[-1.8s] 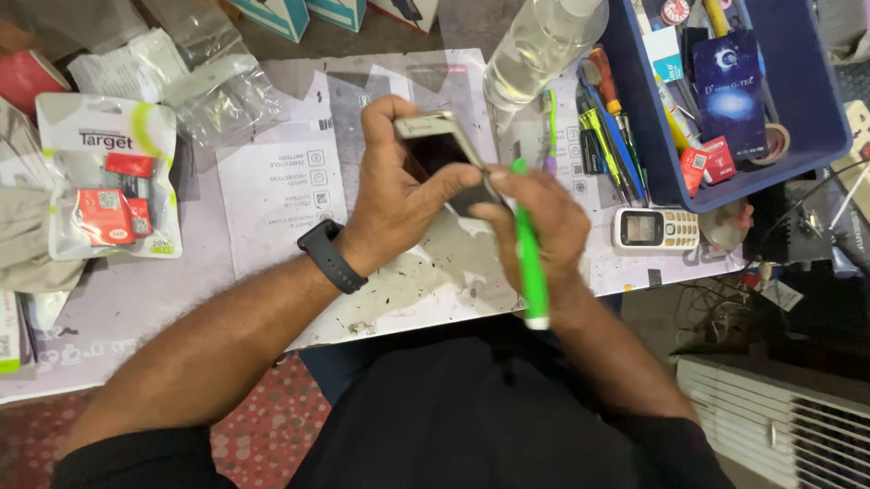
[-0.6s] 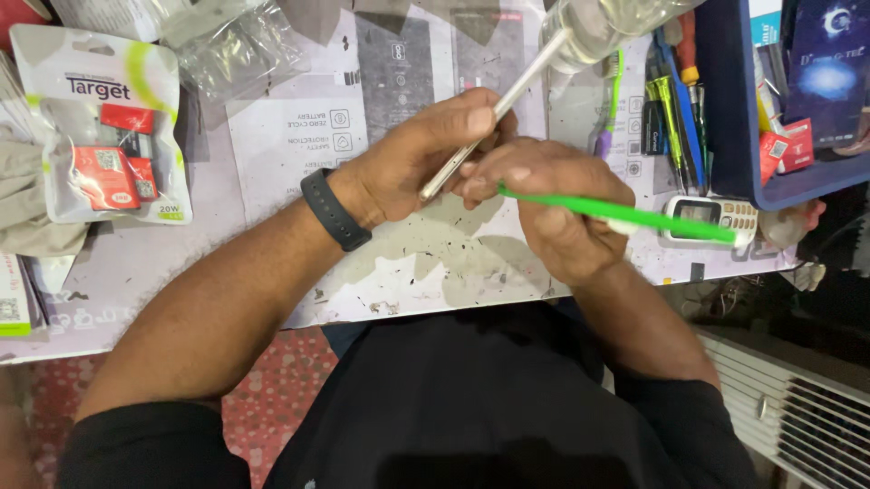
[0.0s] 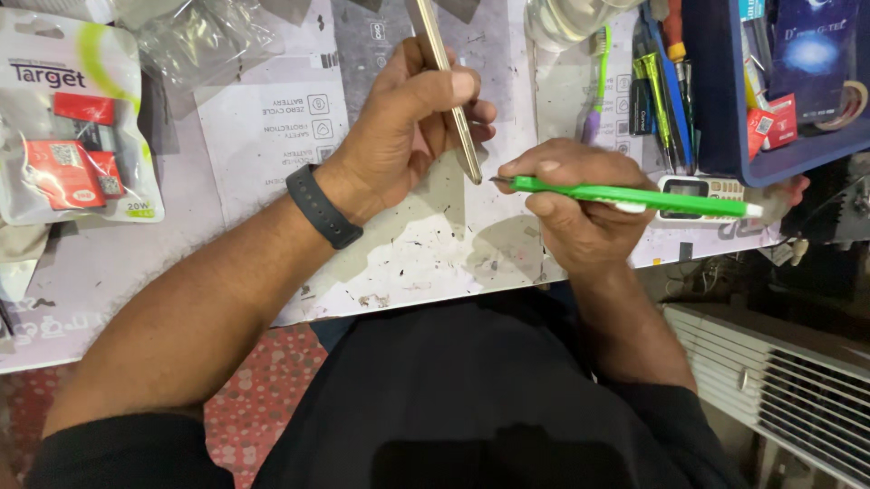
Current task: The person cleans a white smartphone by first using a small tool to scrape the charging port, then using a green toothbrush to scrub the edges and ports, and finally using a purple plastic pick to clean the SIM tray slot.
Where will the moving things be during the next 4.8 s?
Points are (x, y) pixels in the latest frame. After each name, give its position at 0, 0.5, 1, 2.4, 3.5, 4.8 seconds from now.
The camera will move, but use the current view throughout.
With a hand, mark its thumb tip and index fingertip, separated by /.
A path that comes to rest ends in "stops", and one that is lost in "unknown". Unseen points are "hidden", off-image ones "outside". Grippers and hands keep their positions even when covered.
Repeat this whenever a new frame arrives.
green utility knife: (628, 198) (604, 200) (598, 213) (584, 226) (564, 245) (557, 255)
left hand: (456, 84)/(451, 57) (457, 103)/(449, 27) (459, 109)/(448, 32) (459, 110)/(445, 39) (464, 108)/(442, 42) (469, 115)/(442, 52)
right hand: (532, 194)/(549, 165) (517, 181)/(528, 163) (512, 190)/(533, 172) (504, 176)/(535, 175) (498, 184)/(529, 189) (500, 187)/(528, 194)

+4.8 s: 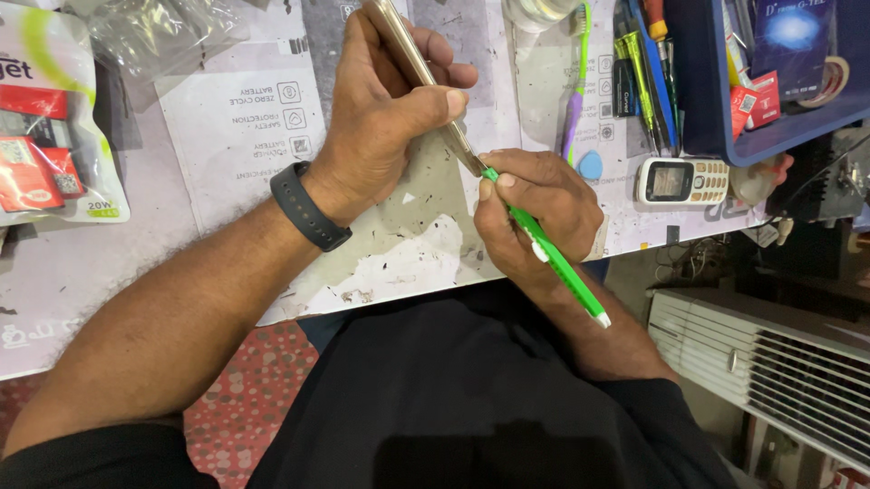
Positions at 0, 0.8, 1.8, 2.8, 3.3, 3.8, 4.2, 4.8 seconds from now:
white and gold smartphone: (426, 82) (425, 81) (424, 80) (429, 81) (428, 77) (427, 70) (422, 67) (415, 60)
green utility knife: (544, 244) (542, 243) (590, 196) (590, 132) (589, 131) (612, 153) (635, 228) (568, 175)
left hand: (448, 102)/(419, 36) (451, 99)/(417, 35) (451, 96)/(419, 26) (453, 99)/(424, 21) (450, 94)/(423, 24) (449, 90)/(420, 20) (447, 80)/(416, 18) (446, 72)/(409, 23)
right hand: (483, 176)/(512, 183) (485, 175)/(513, 180) (499, 163)/(525, 157) (509, 143)/(522, 132) (507, 140)/(519, 131) (502, 149)/(523, 135) (503, 165)/(529, 156) (579, 127)/(579, 115)

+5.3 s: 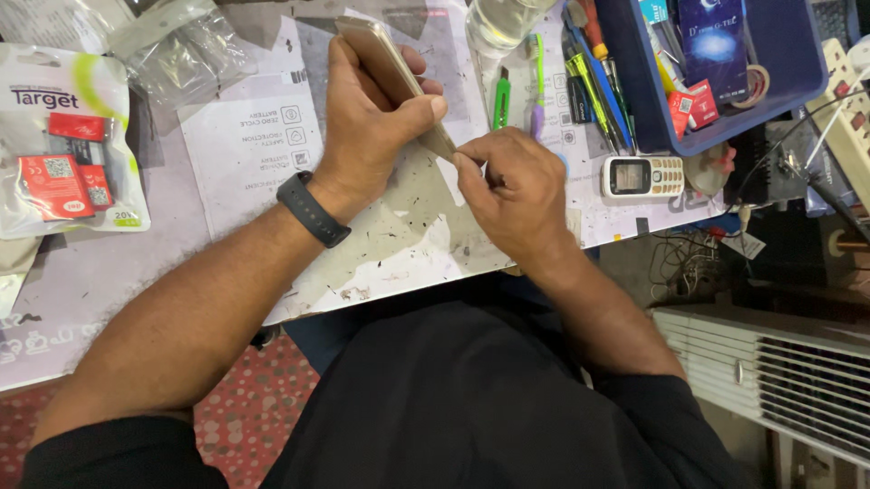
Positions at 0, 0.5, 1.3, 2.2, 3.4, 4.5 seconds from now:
white and gold smartphone: (397, 87) (402, 84) (391, 81) (393, 82) (398, 77) (450, 99)
green utility knife: (502, 106) (502, 106) (502, 150) (610, 106) stops
left hand: (433, 104)/(391, 53) (445, 112)/(395, 53) (435, 101)/(384, 44) (417, 91)/(383, 36) (445, 107)/(390, 39) (407, 82)/(426, 49)
right hand: (459, 156)/(466, 155) (461, 158)/(472, 156) (493, 164)/(507, 154) (478, 171)/(490, 163) (450, 158)/(461, 157) (524, 118)/(537, 77)

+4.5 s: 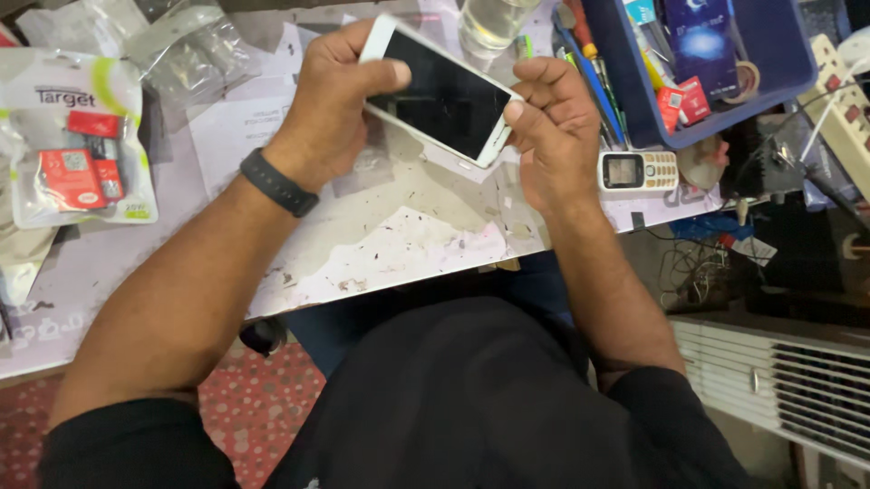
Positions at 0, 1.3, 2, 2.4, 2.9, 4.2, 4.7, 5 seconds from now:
white and gold smartphone: (440, 92) (424, 136) (422, 135) (417, 142) (423, 139) (421, 144) (410, 124) (404, 115)
SIM card tray: hidden (477, 106) (479, 102) (478, 108) (483, 106) (484, 113) (500, 101) (494, 102)
left hand: (399, 76)/(416, 46) (449, 116)/(449, 94) (448, 107)/(453, 87) (445, 110)/(456, 94) (448, 109)/(457, 93) (448, 115)/(453, 98) (437, 89)/(437, 76) (432, 80)/(431, 63)
right hand: (511, 109)/(522, 71) (486, 107)/(479, 122) (474, 122)/(483, 81) (473, 125)/(483, 88) (476, 123)/(489, 95) (476, 127)/(487, 99) (499, 111)/(505, 94) (500, 110)/(502, 90)

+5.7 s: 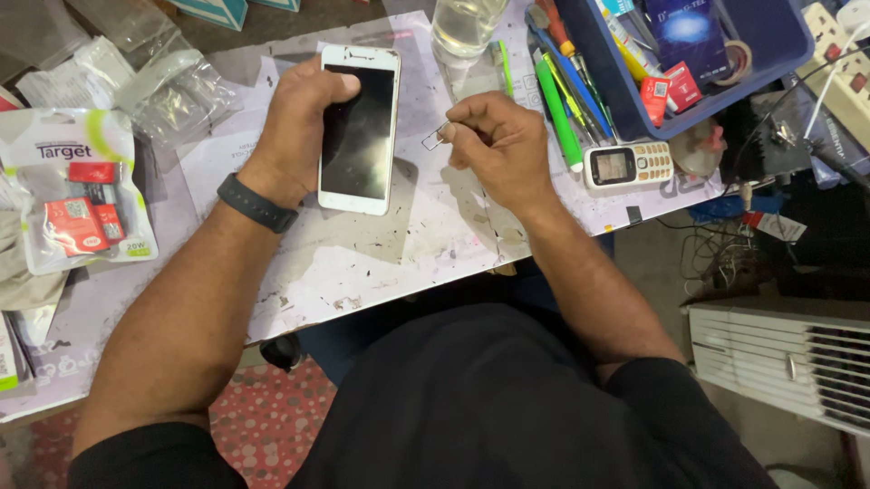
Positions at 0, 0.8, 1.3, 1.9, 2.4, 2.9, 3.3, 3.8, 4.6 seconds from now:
white and gold smartphone: (357, 129) (360, 146) (361, 142) (362, 143) (371, 120) (372, 141) (372, 143) stops
SIM card tray: (436, 137) (444, 128) (448, 128) (454, 114) (463, 115) stops
left hand: (350, 85)/(372, 78) (348, 101)/(366, 79) (348, 100)/(357, 80) (344, 101)/(355, 80) (327, 52)/(341, 59) (321, 53)/(362, 68) (319, 54)/(361, 69) (320, 54)/(363, 72) (324, 54)/(366, 75)
right hand: (449, 130)/(450, 118) (451, 120)/(452, 106) (479, 103)/(478, 88) (453, 114)/(453, 101) (396, 194)/(393, 164) (383, 219)/(394, 176) (381, 220)/(391, 176) (377, 233)/(389, 180) (377, 232)/(391, 182)

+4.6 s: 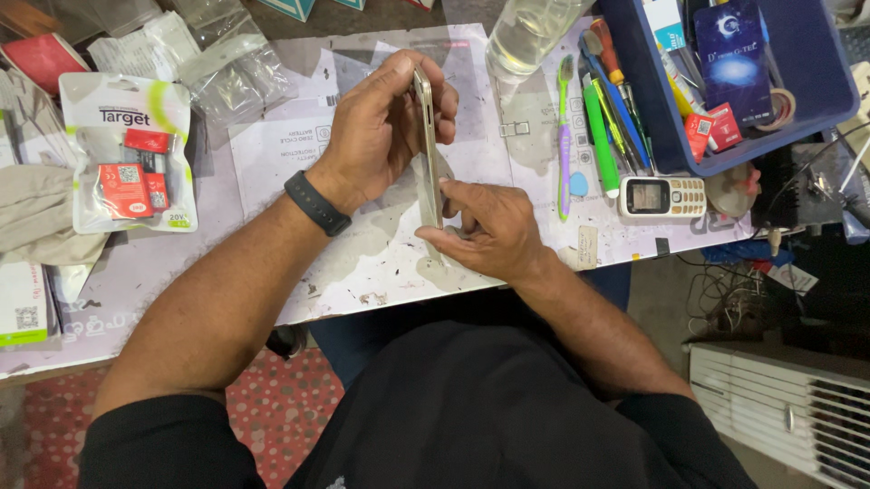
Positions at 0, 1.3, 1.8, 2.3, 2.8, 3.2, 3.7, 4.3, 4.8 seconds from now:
white and gold smartphone: (428, 152) (436, 133) (427, 115) (434, 117) (436, 120) (438, 115) (436, 120) stops
green and purple toothbrush: (564, 137) (564, 137) (564, 137) (582, 117) (553, 131) stops
left hand: (398, 56)/(435, 80) (467, 145)/(444, 64) (451, 101)/(436, 78) (427, 101)/(432, 87) (427, 113)/(425, 84) (418, 120)/(422, 76) stops
right hand: (419, 234)/(443, 187) (431, 219)/(453, 187) (566, 141)/(581, 120) (572, 140)/(585, 107) (552, 143)/(564, 113) (559, 144)/(568, 109) (543, 148)/(561, 120) stops

